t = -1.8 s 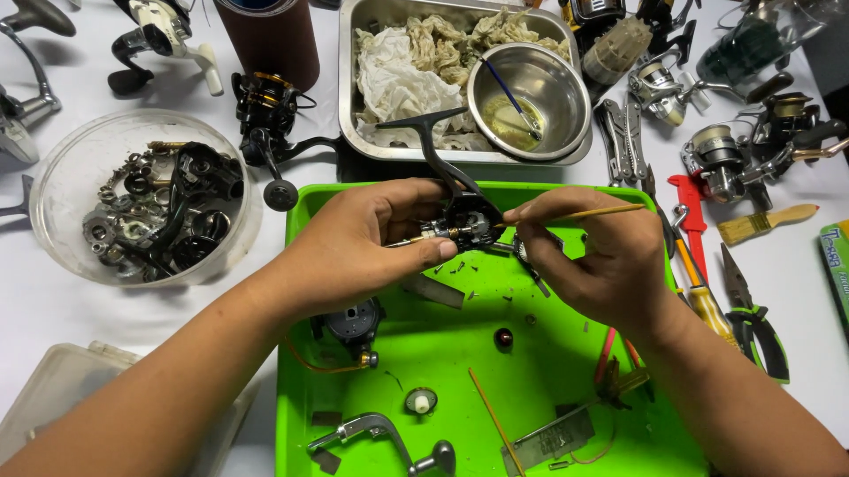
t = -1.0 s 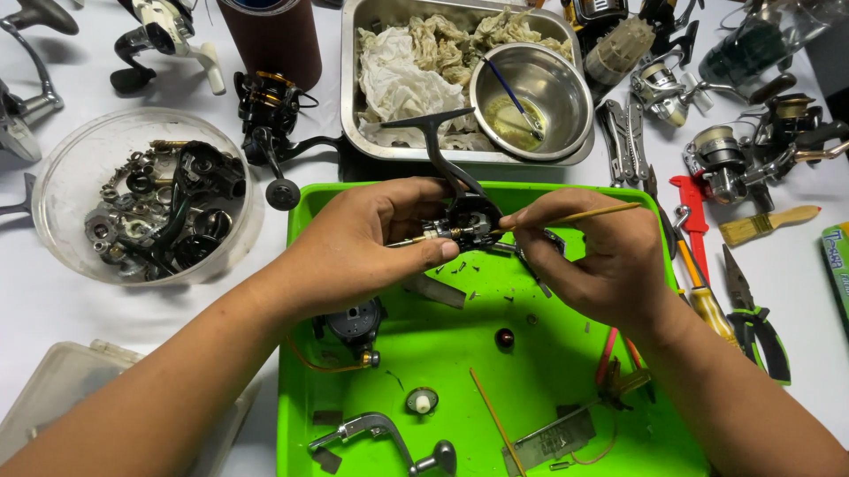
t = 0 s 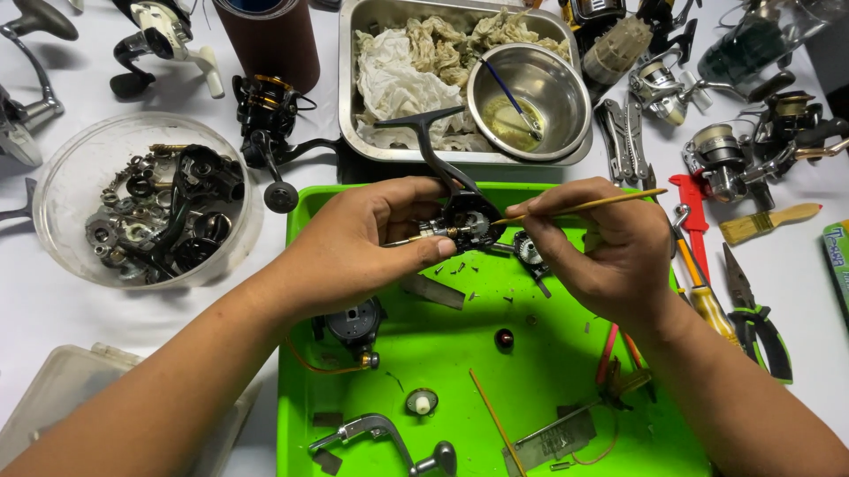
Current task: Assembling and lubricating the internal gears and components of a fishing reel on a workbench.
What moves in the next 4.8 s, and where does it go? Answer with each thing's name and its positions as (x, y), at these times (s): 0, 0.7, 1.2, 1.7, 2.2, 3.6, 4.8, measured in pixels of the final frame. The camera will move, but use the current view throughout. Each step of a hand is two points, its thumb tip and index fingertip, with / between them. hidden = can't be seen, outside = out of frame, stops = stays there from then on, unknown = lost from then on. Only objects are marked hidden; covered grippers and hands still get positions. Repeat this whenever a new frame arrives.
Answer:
thin yellow paintbrush: (573, 208) (568, 211) (538, 261) (555, 234) (548, 239) (573, 235) (572, 229)
left hand: (451, 247)/(457, 190) (452, 247)/(458, 192) (450, 251)/(457, 193) (452, 249)/(459, 191) (452, 250)/(459, 191) (452, 250)/(461, 197) (449, 252)/(463, 209)
right hand: (525, 222)/(534, 208) (517, 222)/(526, 208) (502, 246)/(502, 242) (514, 229)/(516, 220) (512, 231)/(513, 225) (520, 230)/(528, 225) (524, 238)/(528, 223)

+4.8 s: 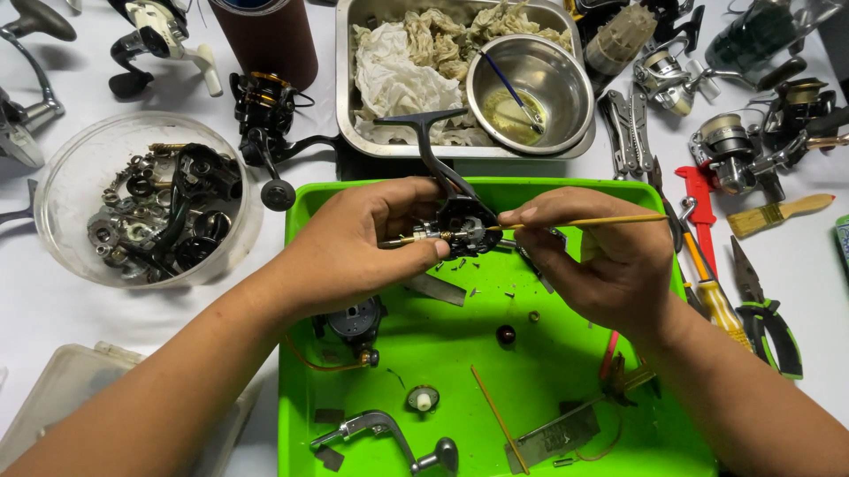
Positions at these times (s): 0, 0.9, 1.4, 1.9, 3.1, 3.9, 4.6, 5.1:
thin yellow paintbrush: (572, 223) (559, 253) (533, 283) (536, 283) (552, 257) (536, 273) (532, 282) (553, 244)
left hand: (448, 248)/(462, 204) (449, 247)/(447, 185) (449, 246)/(449, 185) (451, 248)/(451, 186) (452, 249)/(459, 189) (448, 245)/(447, 183) (450, 248)/(453, 186) (453, 260)/(454, 202)
right hand: (523, 233)/(527, 218) (507, 245)/(508, 239) (496, 266)/(489, 258) (495, 261)/(490, 257) (507, 245)/(507, 248) (493, 251)/(485, 254) (491, 254)/(483, 255) (506, 240)/(509, 233)

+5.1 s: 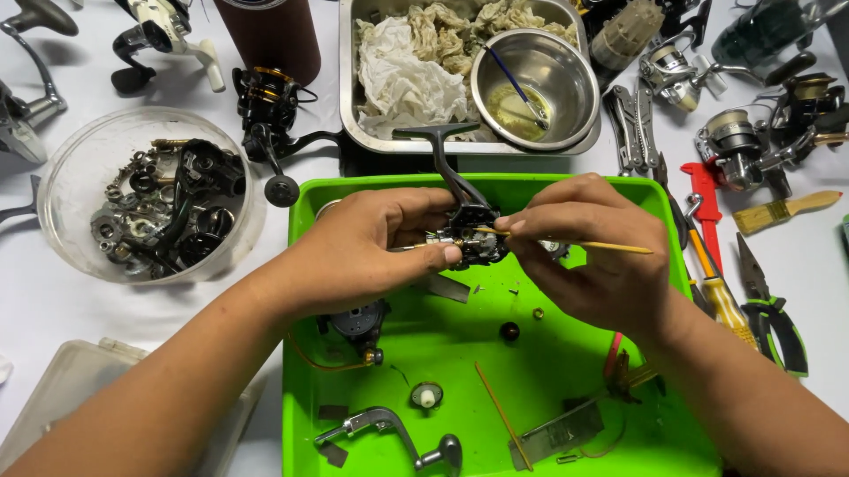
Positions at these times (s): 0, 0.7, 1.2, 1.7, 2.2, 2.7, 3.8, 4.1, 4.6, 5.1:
open black fishing reel body: (471, 224) (470, 223) (470, 224) (470, 222) (471, 215) (469, 210) (467, 283) stops
thin yellow paintbrush: (558, 240) (566, 238) (572, 219) (578, 219) (565, 183) (701, 130) (644, 212) (633, 123) (615, 8) outside
crumpled white tissue: (403, 77) (403, 77) (403, 77) (403, 77) (403, 77) (403, 77) (403, 77) (403, 77) (430, 86) (481, 97)
left hand: (457, 256)/(458, 198) (454, 249)/(452, 193) (454, 249)/(453, 195) (455, 248)/(454, 193) (455, 245)/(461, 185) (451, 243)/(453, 176) (442, 300)/(449, 268) (455, 225)/(467, 176) (429, 44)/(419, 38) (481, 81)/(496, 51)
right hand: (511, 236)/(514, 228) (525, 236)/(533, 234) (536, 221)/(538, 217) (536, 226)/(542, 220) (525, 208)/(525, 196) (614, 161)/(624, 126) (606, 242)/(594, 214) (585, 145)/(575, 144) (558, 39)/(562, 47) (508, 25)/(510, 31)

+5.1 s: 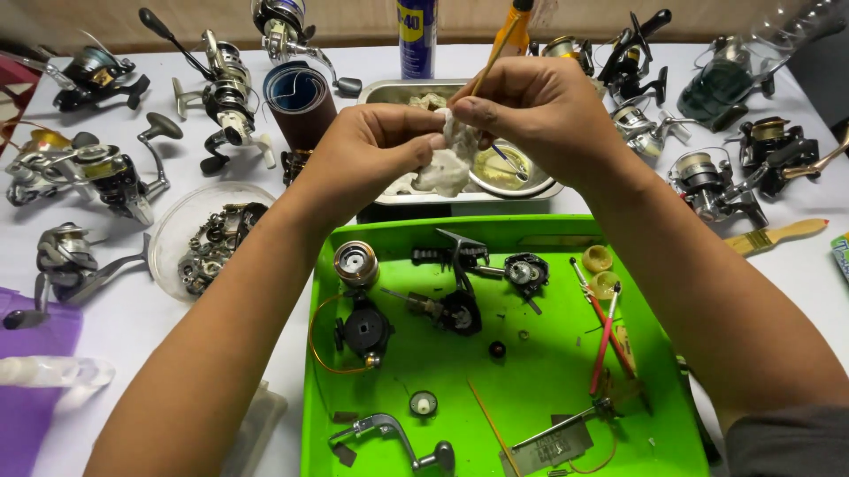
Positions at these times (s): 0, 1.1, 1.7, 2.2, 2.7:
thin yellow paintbrush: (491, 64) (563, 117) (559, 379) stops
crumpled white tissue: (444, 156) (416, 158) (420, 153) hidden hidden
left hand: (443, 146)/(455, 125) (414, 136)/(417, 130) (388, 141)/(434, 77) (429, 84)/(433, 34) (489, 223)/(511, 124)
right hand: (455, 110)/(460, 112) (543, 150)/(531, 127) (556, 358)/(584, 365) (426, 253)/(427, 143) (517, 90)/(388, 113)

